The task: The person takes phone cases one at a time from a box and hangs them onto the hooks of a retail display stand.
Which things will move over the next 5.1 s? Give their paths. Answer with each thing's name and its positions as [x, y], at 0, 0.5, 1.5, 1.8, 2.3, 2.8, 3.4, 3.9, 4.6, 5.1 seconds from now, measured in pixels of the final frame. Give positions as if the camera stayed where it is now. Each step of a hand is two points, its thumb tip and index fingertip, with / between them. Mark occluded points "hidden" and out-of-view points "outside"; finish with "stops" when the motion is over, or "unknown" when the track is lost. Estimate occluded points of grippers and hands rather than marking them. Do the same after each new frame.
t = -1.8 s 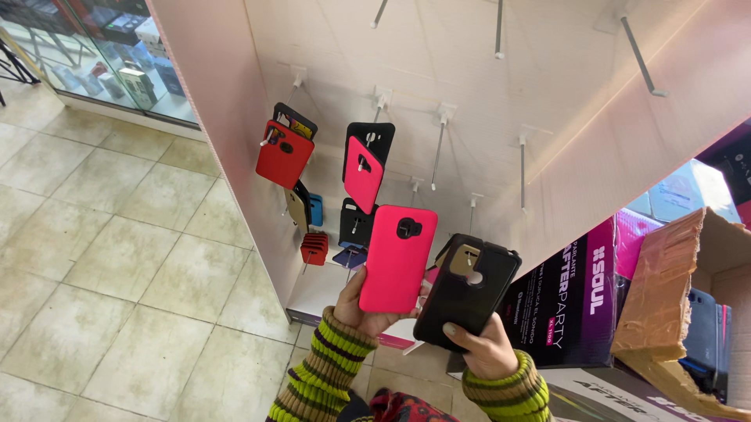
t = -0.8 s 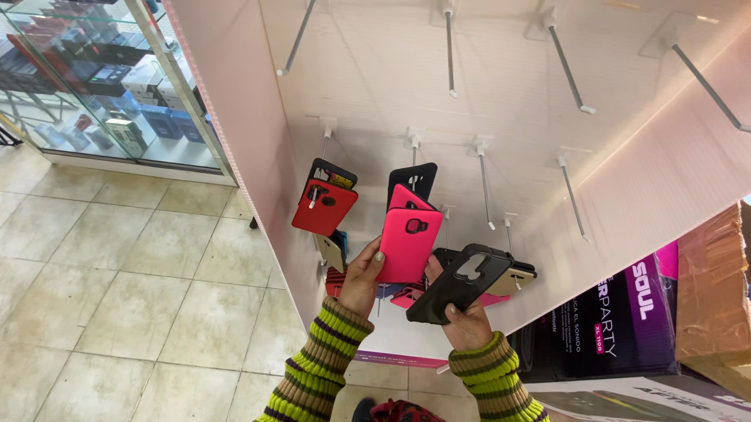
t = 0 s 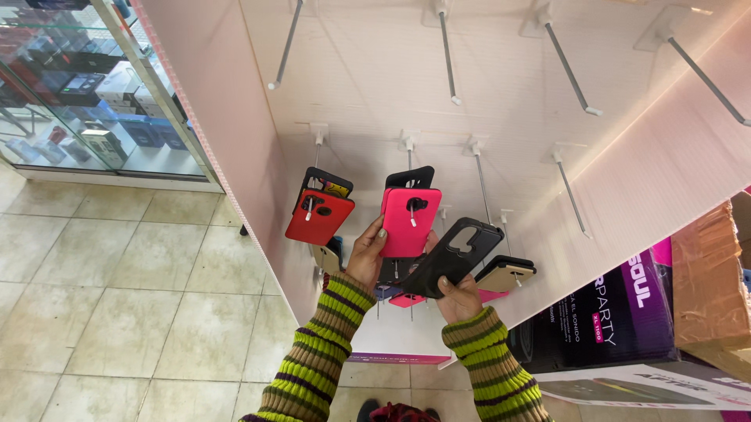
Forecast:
pink phone case: [410, 223] [408, 239] [394, 239] stops
black phone case with large cutout: [452, 258] [451, 277] [494, 252] [487, 232] [480, 215] [463, 209] stops
left hand: [384, 231]/[388, 212] [380, 246]/[385, 226] [487, 301]/[470, 251] [493, 280]/[467, 229] [486, 258]/[459, 210] [482, 265]/[451, 220] [512, 349]/[508, 314] [592, 401]/[607, 403] outside outside
right hand: [437, 276]/[442, 241] [436, 294]/[442, 258] [484, 270]/[497, 240] [475, 249]/[489, 221] [470, 228]/[480, 205] [483, 238]/[495, 217] [503, 333]/[505, 308] [598, 410]/[593, 392] outside outside

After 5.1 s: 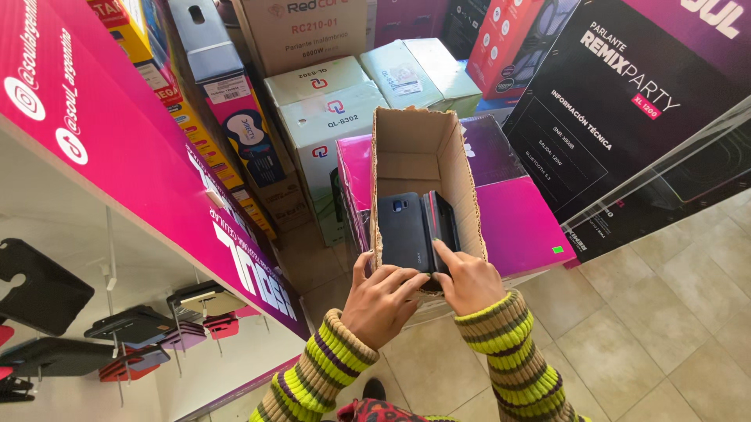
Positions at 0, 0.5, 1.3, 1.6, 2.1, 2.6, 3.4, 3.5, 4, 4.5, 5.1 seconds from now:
black phone case with large cutout: [41, 288] [41, 288] [41, 288] [41, 288] [41, 288] [41, 288] [41, 288] [41, 288] [41, 288] [41, 288] [42, 261]
gray phone case: [435, 231] [467, 232] [349, 276] [282, 311] [154, 379] [107, 407] [28, 357] [36, 350] [49, 294] [9, 300] [9, 300]
coral pink phone case: [431, 231] [430, 229] [309, 260] [225, 310] [70, 402] [42, 409] outside outside [49, 378] [60, 346] [54, 329]
left hand: [416, 297]/[424, 279] [424, 274]/[426, 243] [286, 311]/[290, 284] [200, 368]/[206, 335] outside/[85, 412] outside/[44, 416] outside outside [17, 395]/[28, 366] [30, 367]/[38, 341] [31, 348]/[31, 327]
right hand: [437, 275]/[437, 239] [495, 285]/[507, 255] [371, 319]/[378, 290] [306, 350]/[313, 318] [201, 414]/[208, 385] outside/[162, 383] [76, 365]/[81, 331] [80, 356]/[90, 322] [95, 313]/[93, 301] [110, 298]/[104, 277] [59, 254]/[51, 237]

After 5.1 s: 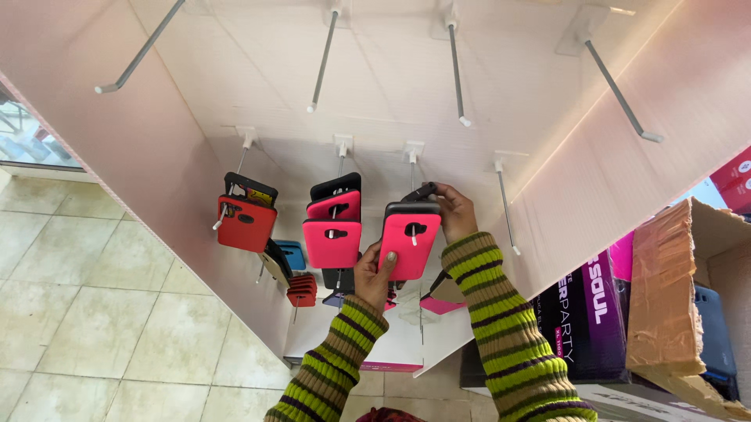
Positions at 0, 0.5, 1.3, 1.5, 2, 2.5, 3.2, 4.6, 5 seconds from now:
black phone case with small cutout: [713, 328] [713, 328] [713, 328] [713, 328] [713, 328] [713, 328] [702, 329] [716, 310] [729, 314]
left hand: [393, 252]/[391, 236] [395, 245]/[394, 230] [407, 252]/[377, 223] [413, 276]/[377, 244] [482, 374]/[487, 358] outside/[637, 391] [711, 352]/[709, 308] [686, 306]/[701, 310] [699, 311]/[716, 315]
right hand: [429, 195]/[427, 181] [434, 188]/[437, 179] [440, 200]/[447, 184] [454, 229]/[457, 208] [531, 372]/[532, 357] outside/[748, 421] [694, 357]/[737, 346] [697, 371]/[710, 354] [698, 365]/[715, 338]

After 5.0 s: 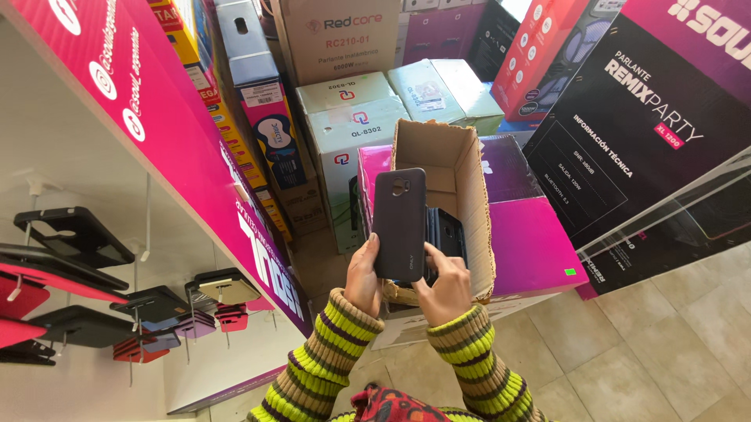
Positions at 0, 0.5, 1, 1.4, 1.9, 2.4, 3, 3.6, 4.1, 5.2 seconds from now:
black phone case with small cutout: [399, 224] [366, 235] [266, 291] [159, 346] [133, 341] [118, 355] [145, 337] [163, 298] [171, 271] [166, 245]
blue phone case with black rim: [427, 240] [445, 220] [348, 255] [251, 298] [218, 293] [192, 245] [194, 215] [176, 205] stops
left hand: [374, 231]/[394, 228] [347, 253]/[360, 232] [242, 320]/[258, 282] [132, 381]/[155, 335] [109, 372]/[128, 331] [102, 382]/[131, 343] [136, 363]/[146, 339] [149, 321]/[160, 288] [147, 294]/[160, 265] [149, 271]/[142, 247]
right hand: [416, 274]/[423, 244] [450, 274]/[465, 248] [362, 308]/[374, 275] [274, 344]/[283, 311] [238, 335]/[254, 305] [211, 283]/[224, 259] [215, 243]/[225, 229] [215, 306]/[221, 280] [207, 284]/[216, 256] [191, 258]/[210, 237]

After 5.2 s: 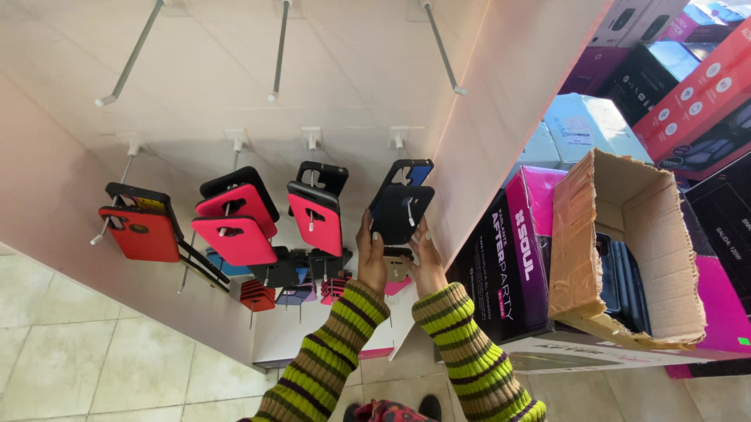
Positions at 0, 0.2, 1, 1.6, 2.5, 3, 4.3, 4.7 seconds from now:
charcoal phone case: hidden hidden hidden [629, 266] [656, 261] [698, 261] [697, 278] [582, 284]
black phone case with fingerprint hole: hidden hidden hidden hidden [653, 244] [651, 242] [614, 258] [505, 274]
left hand: [375, 232]/[365, 210] [375, 234]/[358, 214] [429, 276]/[413, 249] [564, 324]/[576, 324] [662, 288]/[672, 284] [656, 266]/[658, 244] [593, 264]/[573, 244] [483, 284]/[465, 263]
right hand: [428, 230]/[425, 215] [430, 231]/[427, 217] [466, 280]/[456, 258] [626, 339]/[635, 322] [638, 298]/[655, 267] [694, 290]/[730, 263] [684, 321]/[702, 292] [581, 321]/[587, 289]

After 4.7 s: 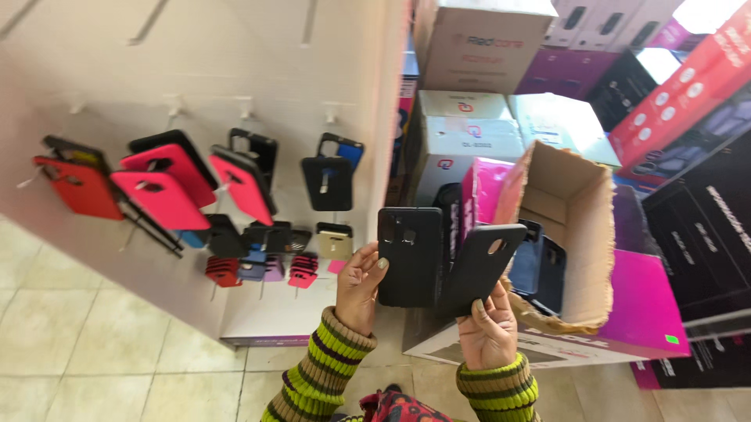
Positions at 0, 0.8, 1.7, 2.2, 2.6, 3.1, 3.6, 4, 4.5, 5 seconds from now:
charcoal phone case: [480, 270] [343, 237] [337, 203] [337, 192] hidden hidden hidden hidden hidden hidden
black phone case with fingerprint hole: [410, 257] [245, 283] [240, 279] [254, 272] [288, 214] [321, 130] [341, 121] [338, 123] [338, 121] [334, 118]
left hand: [385, 263]/[377, 245] [221, 292]/[221, 273] [218, 286]/[220, 267] [229, 277]/[235, 257] [260, 218]/[258, 198] [271, 146]/[274, 110] [302, 137]/[296, 102] [298, 141]/[291, 108] [295, 138]/[289, 104] [291, 138]/[282, 103]
right hand: [477, 306]/[489, 276] [346, 265]/[364, 246] [338, 230]/[356, 214] [334, 247]/[351, 232] [315, 268]/[324, 231] [337, 213]/[366, 163] [335, 204]/[375, 147] [342, 203]/[375, 150] [340, 201]/[374, 148] [346, 187]/[379, 146]

